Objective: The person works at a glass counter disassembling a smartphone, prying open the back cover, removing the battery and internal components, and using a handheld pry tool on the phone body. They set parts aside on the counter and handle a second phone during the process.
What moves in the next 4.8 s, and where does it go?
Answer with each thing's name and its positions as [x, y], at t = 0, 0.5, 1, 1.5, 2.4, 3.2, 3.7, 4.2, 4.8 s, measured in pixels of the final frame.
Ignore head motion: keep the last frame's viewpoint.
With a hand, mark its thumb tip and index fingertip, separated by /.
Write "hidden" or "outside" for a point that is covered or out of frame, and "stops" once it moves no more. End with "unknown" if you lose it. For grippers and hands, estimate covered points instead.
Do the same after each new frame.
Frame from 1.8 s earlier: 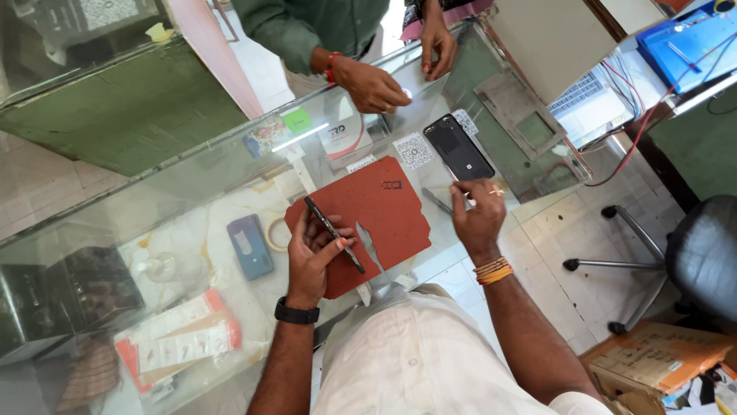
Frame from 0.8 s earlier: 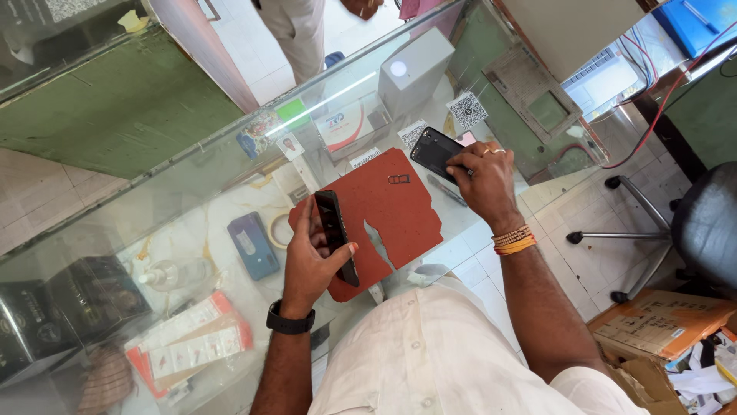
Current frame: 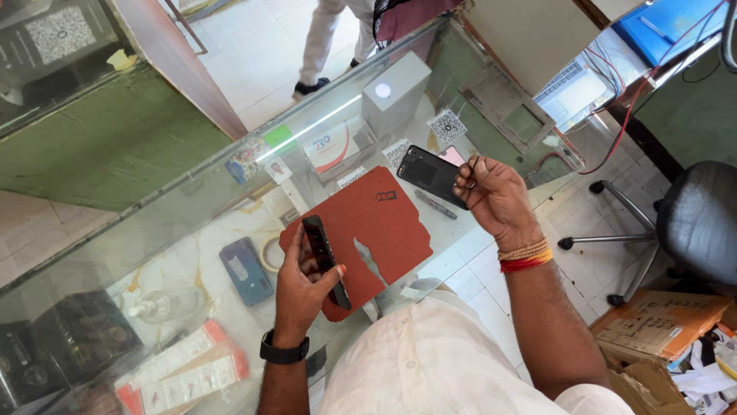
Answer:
black smartphone with its back removed: [326, 261] [330, 259] [330, 258] [325, 267] [330, 247] [310, 276] [323, 262] [324, 268] [362, 259]
left hand: [340, 268]/[304, 223] [346, 265]/[305, 224] [345, 262]/[300, 230] [345, 268]/[287, 242] [351, 256]/[299, 230] [325, 275]/[288, 251] [341, 261]/[303, 233] [339, 268]/[308, 241] [369, 265]/[341, 229]
right hand: [480, 160]/[472, 167] [470, 167]/[465, 167] [469, 164]/[470, 151] [465, 160]/[467, 146] [439, 204]/[447, 166] [444, 186]/[448, 180] [449, 195]/[453, 192] [457, 198]/[459, 193] [397, 206]/[403, 201]

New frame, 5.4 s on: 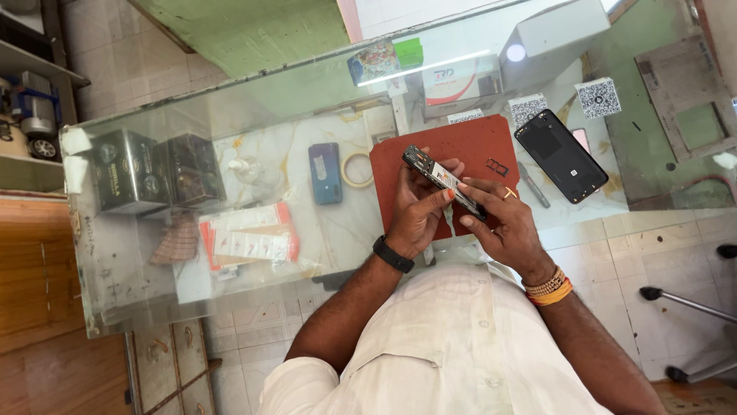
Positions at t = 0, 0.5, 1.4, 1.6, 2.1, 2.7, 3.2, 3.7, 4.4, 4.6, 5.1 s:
left hand: [450, 192]/[428, 148] [416, 167]/[432, 135] [399, 137]/[450, 134] [399, 138]/[450, 131] [432, 148]/[433, 123] [437, 149]/[431, 126] [439, 151]/[434, 127] [440, 152]/[434, 127] [441, 151]/[435, 128] [445, 147]/[438, 126] [454, 140]/[446, 124]
right hand: [461, 217]/[462, 185] [456, 219]/[469, 173] [447, 217]/[477, 161] [456, 212]/[474, 162] [464, 204]/[453, 180] [459, 179]/[454, 178] [461, 180]/[458, 180] [462, 180]/[457, 180] [463, 180]/[459, 181] [465, 176]/[462, 178] [471, 170]/[470, 173]

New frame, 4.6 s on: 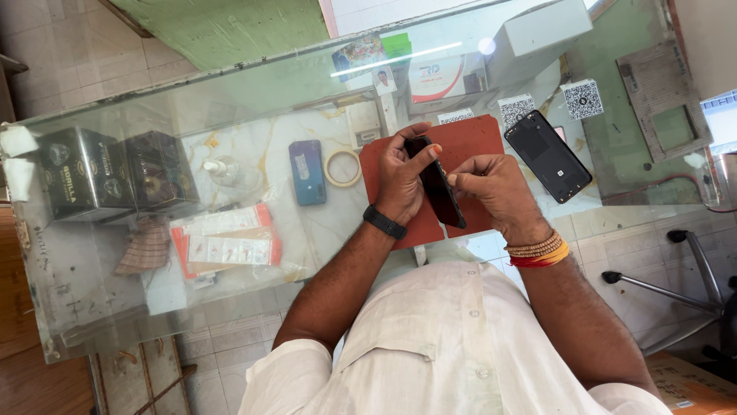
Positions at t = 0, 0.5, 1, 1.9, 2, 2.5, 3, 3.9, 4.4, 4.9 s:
black smartphone with its back removed: [435, 182] [440, 180] [440, 179] [438, 179] [438, 180] [438, 180] [438, 181] [440, 172] [446, 170] [447, 163]
left hand: [435, 147]/[427, 125] [444, 141]/[435, 123] [446, 141]/[436, 123] [443, 141]/[436, 124] [442, 141]/[435, 124] [442, 141]/[434, 125] [443, 141]/[435, 125] [442, 131]/[432, 121] [417, 133]/[437, 130] [405, 140]/[481, 144]
right hand: [455, 176]/[452, 178] [461, 171]/[459, 173] [461, 170]/[461, 173] [460, 172]/[459, 175] [458, 172]/[458, 175] [457, 172]/[456, 176] [458, 172]/[458, 176] [464, 193]/[457, 184] [474, 194]/[468, 182] [473, 188]/[467, 178]

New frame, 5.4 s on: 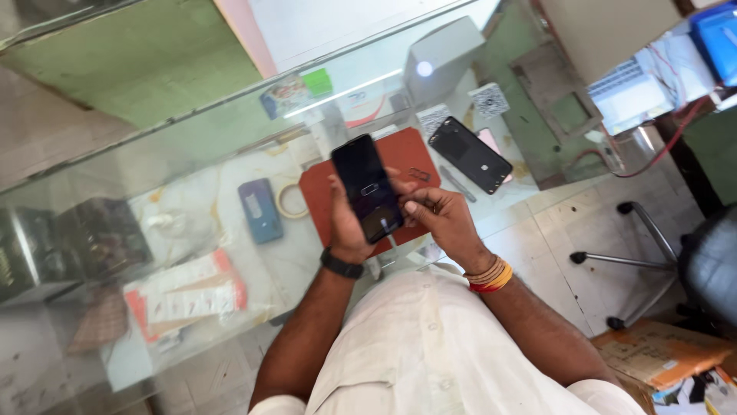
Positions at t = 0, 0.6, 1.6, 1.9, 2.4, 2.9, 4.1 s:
black smartphone with its back removed: [367, 189] [373, 196] [374, 195] [375, 195] [380, 195] stops
left hand: [324, 178]/[394, 172] [325, 184]/[401, 172] [328, 181]/[340, 157] [332, 182]/[345, 165] [335, 182]/[345, 169] stops
right hand: [411, 206]/[406, 206] [413, 247]/[419, 232] [410, 212]/[412, 204] stops

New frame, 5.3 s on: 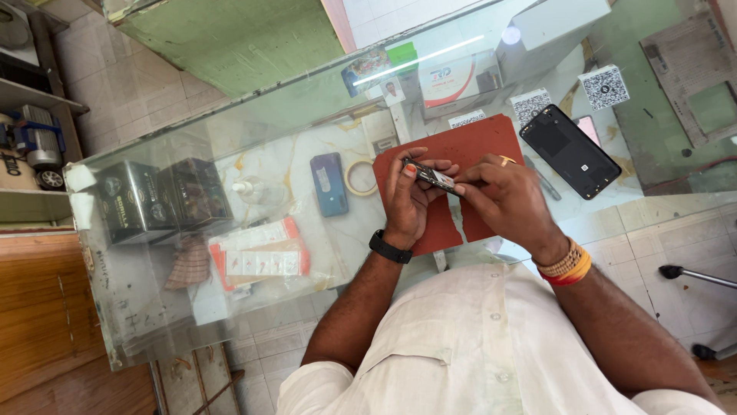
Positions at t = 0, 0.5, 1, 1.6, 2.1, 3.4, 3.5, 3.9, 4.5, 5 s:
black smartphone with its back removed: [450, 184] [449, 183] [449, 184] [449, 184] [449, 184] [447, 190] [447, 190] [447, 185] [456, 183] [464, 200]
left hand: [407, 165]/[423, 150] [415, 168]/[426, 153] [415, 167]/[426, 153] [415, 164]/[429, 152] [416, 166]/[428, 153] [416, 175]/[431, 149] [416, 175]/[431, 150] [418, 170]/[432, 150] [452, 156]/[458, 138] [451, 213]/[483, 181]
right hand: [462, 188]/[463, 183] [450, 182]/[455, 180] [454, 175]/[455, 181] [447, 181]/[453, 182] [448, 185]/[452, 184] [452, 201]/[447, 194] [452, 202]/[448, 195] [462, 208]/[463, 192] [453, 243]/[463, 185] [483, 201]/[488, 177]

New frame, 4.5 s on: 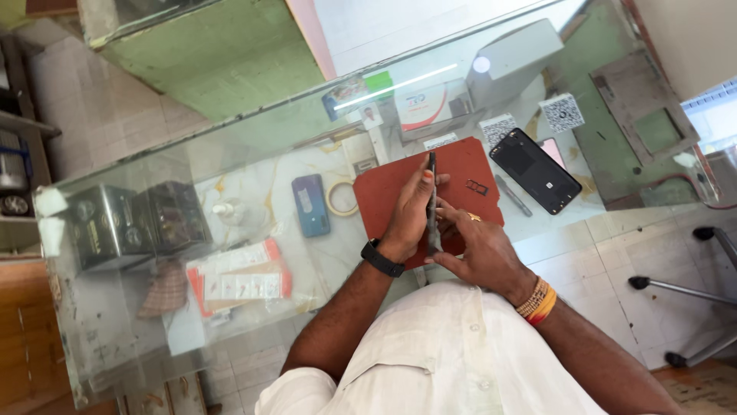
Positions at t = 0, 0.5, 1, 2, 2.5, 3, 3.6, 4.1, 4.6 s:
black smartphone with its back removed: [433, 202] [441, 218] [433, 215] [437, 214] [434, 214] [433, 211] [425, 208] [432, 205] [428, 201]
left hand: [429, 176]/[434, 159] [429, 230]/[458, 199] [411, 221]/[414, 211] [416, 224]/[418, 212] [412, 222]/[413, 211] [411, 219]/[411, 210] [412, 216]/[413, 205] [411, 213]/[412, 204] [405, 215]/[392, 168]
right hand: [432, 260]/[439, 203] [459, 218]/[462, 196] [462, 214]/[465, 207] [466, 210]/[466, 196] [462, 211]/[464, 197] [462, 211]/[467, 191] [453, 214]/[442, 205] [471, 204]/[473, 208] [467, 207]/[477, 188]

